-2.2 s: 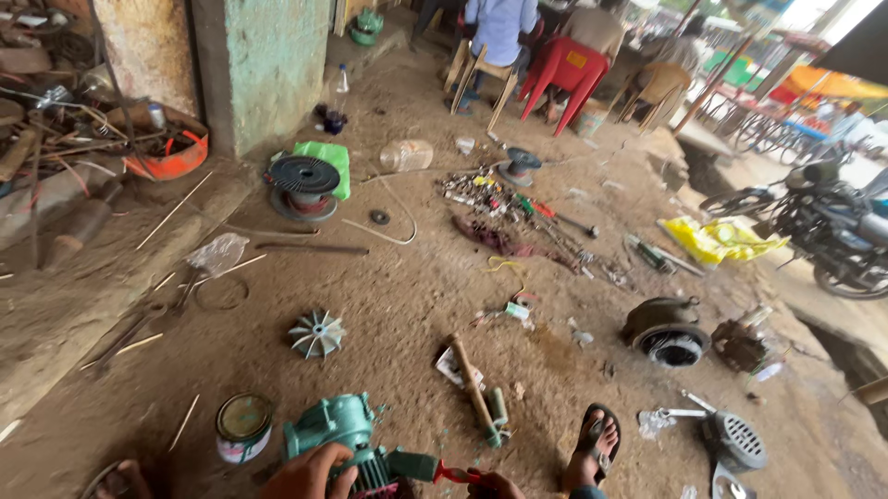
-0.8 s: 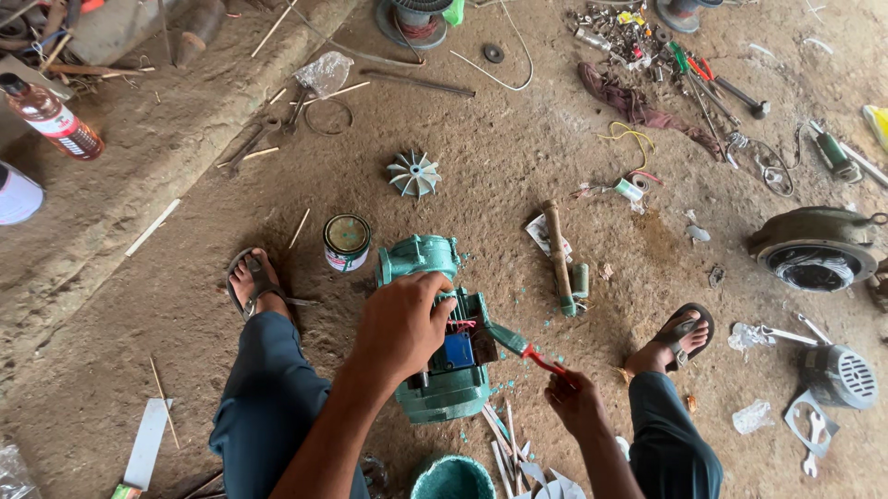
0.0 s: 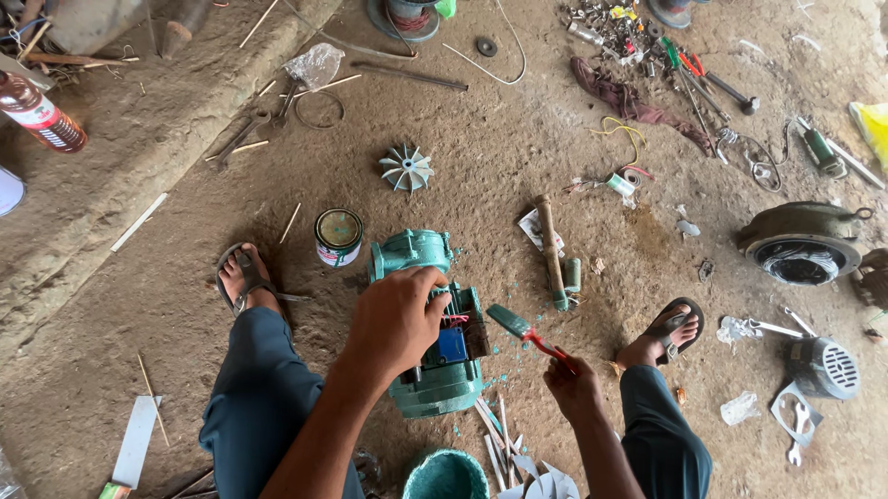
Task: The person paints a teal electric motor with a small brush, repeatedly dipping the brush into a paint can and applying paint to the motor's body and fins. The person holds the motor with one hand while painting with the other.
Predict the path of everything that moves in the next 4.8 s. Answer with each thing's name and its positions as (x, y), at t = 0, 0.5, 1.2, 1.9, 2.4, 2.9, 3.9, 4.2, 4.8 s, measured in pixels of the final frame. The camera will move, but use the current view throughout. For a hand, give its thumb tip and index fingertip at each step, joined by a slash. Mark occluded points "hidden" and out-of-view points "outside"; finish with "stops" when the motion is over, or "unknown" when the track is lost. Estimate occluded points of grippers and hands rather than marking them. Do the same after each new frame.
small red-handled paintbrush: (530, 335) (527, 331) (522, 336) (529, 352) (521, 353) (528, 354) (542, 356) (537, 351) (524, 369)
right hand: (569, 352)/(553, 344) (570, 348)/(554, 341) (567, 349)/(554, 343) (571, 368)/(556, 361) (570, 367)/(557, 360) (571, 366)/(556, 359) (586, 361)/(571, 356) (580, 360)/(566, 355) (562, 371)/(551, 369)

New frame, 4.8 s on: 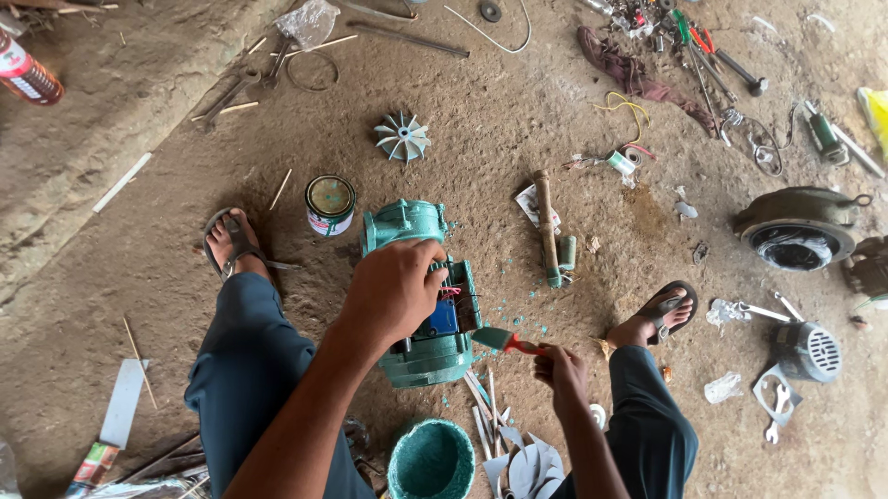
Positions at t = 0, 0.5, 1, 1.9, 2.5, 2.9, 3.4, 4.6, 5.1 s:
small red-handled paintbrush: (515, 344) (519, 348) (510, 340) (505, 354) (511, 350) (507, 350) (516, 355) (480, 404) hidden
left hand: (447, 273)/(438, 258) (439, 276)/(433, 260) (437, 278)/(431, 262) (441, 281)/(434, 264) (439, 281)/(432, 265) (438, 283)/(432, 266) (439, 282)/(432, 265) (419, 284)/(415, 264) unknown
right hand: (552, 347)/(541, 345) (562, 365)/(551, 363) (551, 360)/(542, 358) (545, 378)/(536, 374) (549, 377)/(540, 376) (549, 377)/(538, 373) (557, 379)/(547, 378) (531, 396)/(520, 401) (408, 423)/(415, 436)

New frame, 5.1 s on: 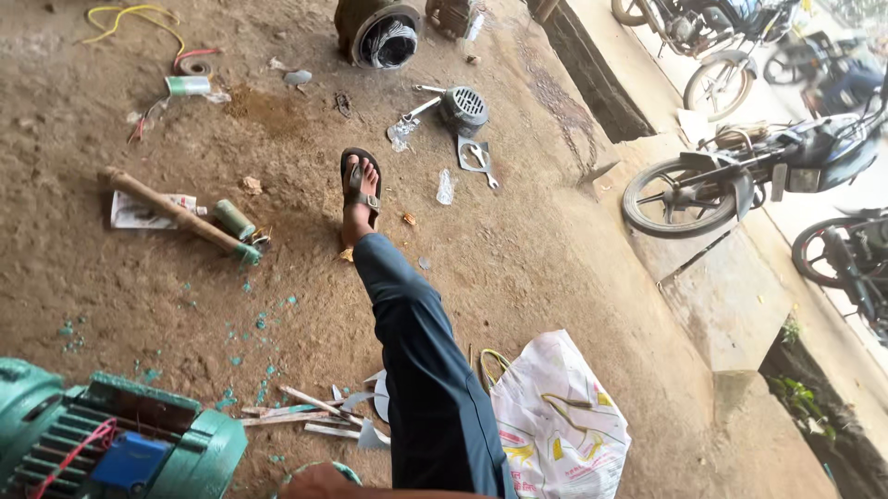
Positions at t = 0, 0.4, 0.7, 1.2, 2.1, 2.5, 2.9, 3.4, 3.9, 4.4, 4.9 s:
small red-handled paintbrush: hidden hidden hidden (346, 492) (273, 381) (150, 347) (140, 359) (104, 357) (112, 355) (144, 338) (169, 310)
right hand: outside (330, 419)/(338, 425) (294, 484)/(301, 491) (341, 475)/(349, 481) (314, 344)/(302, 352) (190, 295)/(180, 309) (139, 314)/(145, 322) (82, 323)/(97, 321) (86, 320)/(100, 317) (139, 305)/(147, 305) (172, 275)/(180, 273)

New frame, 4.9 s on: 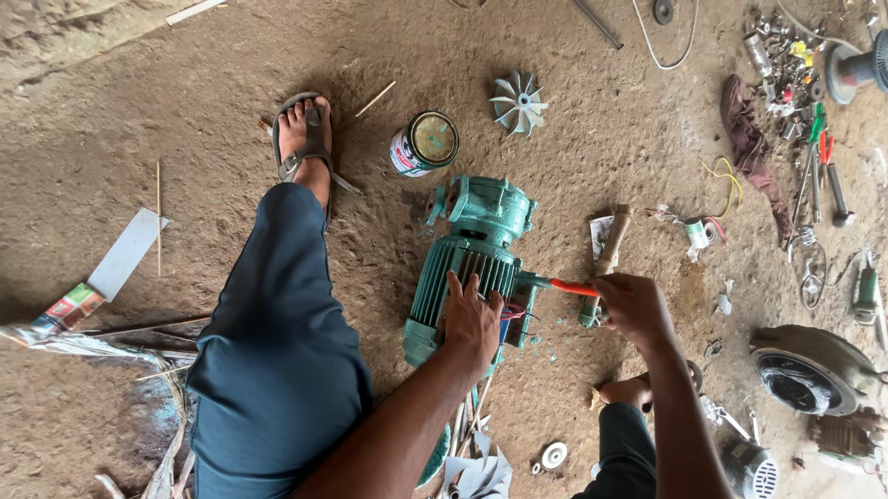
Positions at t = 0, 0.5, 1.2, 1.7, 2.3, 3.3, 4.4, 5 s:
small red-handled paintbrush: (558, 284) (533, 250) (534, 264) (535, 268) (535, 258) (527, 261) (537, 262) (523, 257)
left hand: (467, 330)/(494, 288) (475, 328)/(490, 288) (462, 326)/(481, 288) (459, 324)/(477, 290) (460, 329)/(475, 291) (462, 329)/(475, 290) (458, 329)/(468, 294) (446, 337)/(462, 301)
right hand: (594, 287)/(589, 287) (562, 248)/(558, 251) (567, 276)/(559, 275) (564, 273)/(558, 273) (567, 264)/(560, 265) (555, 271)/(547, 268) (566, 270)/(559, 269) (546, 266)/(541, 258)

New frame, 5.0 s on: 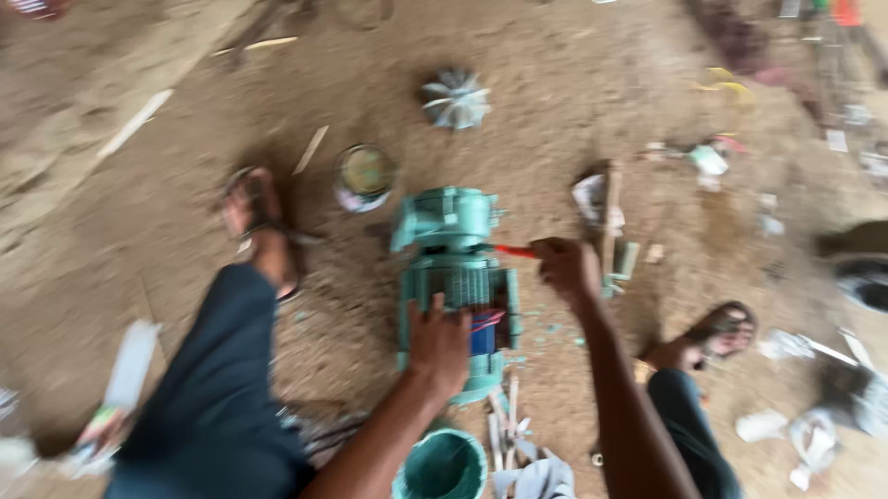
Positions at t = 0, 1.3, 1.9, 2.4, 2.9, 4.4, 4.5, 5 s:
small red-handled paintbrush: (509, 251) (470, 248) (481, 246) (496, 246) (507, 253) (506, 252) (508, 244) (471, 241)
right hand: (535, 253)/(528, 246) (491, 245)/(489, 248) (507, 244)/(500, 248) (515, 243)/(511, 244) (537, 251)/(530, 253) (528, 244)/(526, 248) (534, 238)/(531, 242) (493, 227)/(495, 229)

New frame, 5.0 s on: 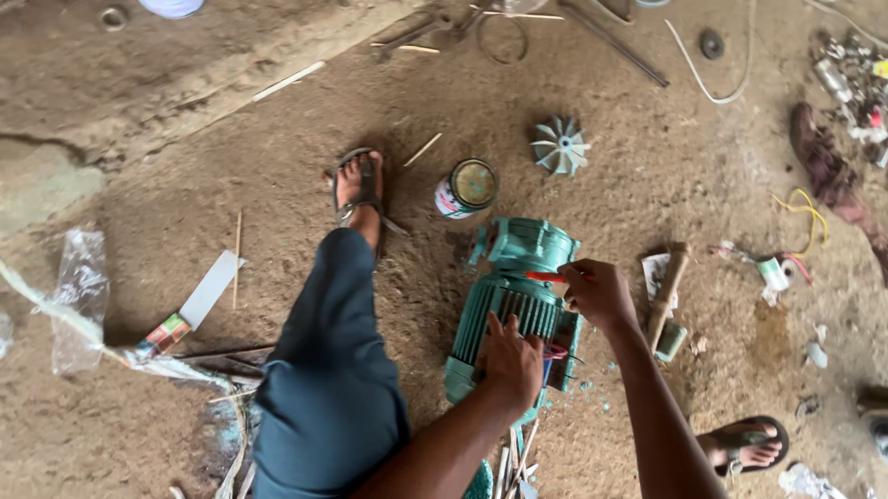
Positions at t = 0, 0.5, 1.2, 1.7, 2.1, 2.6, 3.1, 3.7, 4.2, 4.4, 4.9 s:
small red-handled paintbrush: (538, 276) (557, 273) (562, 272) (540, 273) (538, 275) (520, 281) (559, 260) (530, 273) (525, 269) (532, 266) (541, 264)
left hand: (516, 367)/(521, 336) (541, 410)/(547, 337) (550, 415)/(556, 338) (564, 406)/(560, 337) (564, 399)/(564, 338) (569, 380)/(567, 326) (579, 393)/(567, 338) (571, 396)/(562, 332) (574, 381)/(566, 330) (579, 385)/(571, 334) (578, 400)/(566, 336)
right hand: (566, 269)/(564, 272) (575, 267)/(571, 269) (584, 273)/(569, 268) (562, 282)/(546, 275) (558, 284)/(547, 282) (539, 294)/(523, 281) (574, 261)/(569, 256) (543, 277)/(537, 271) (535, 273)/(532, 269) (543, 266)/(537, 260) (552, 266)/(548, 262)

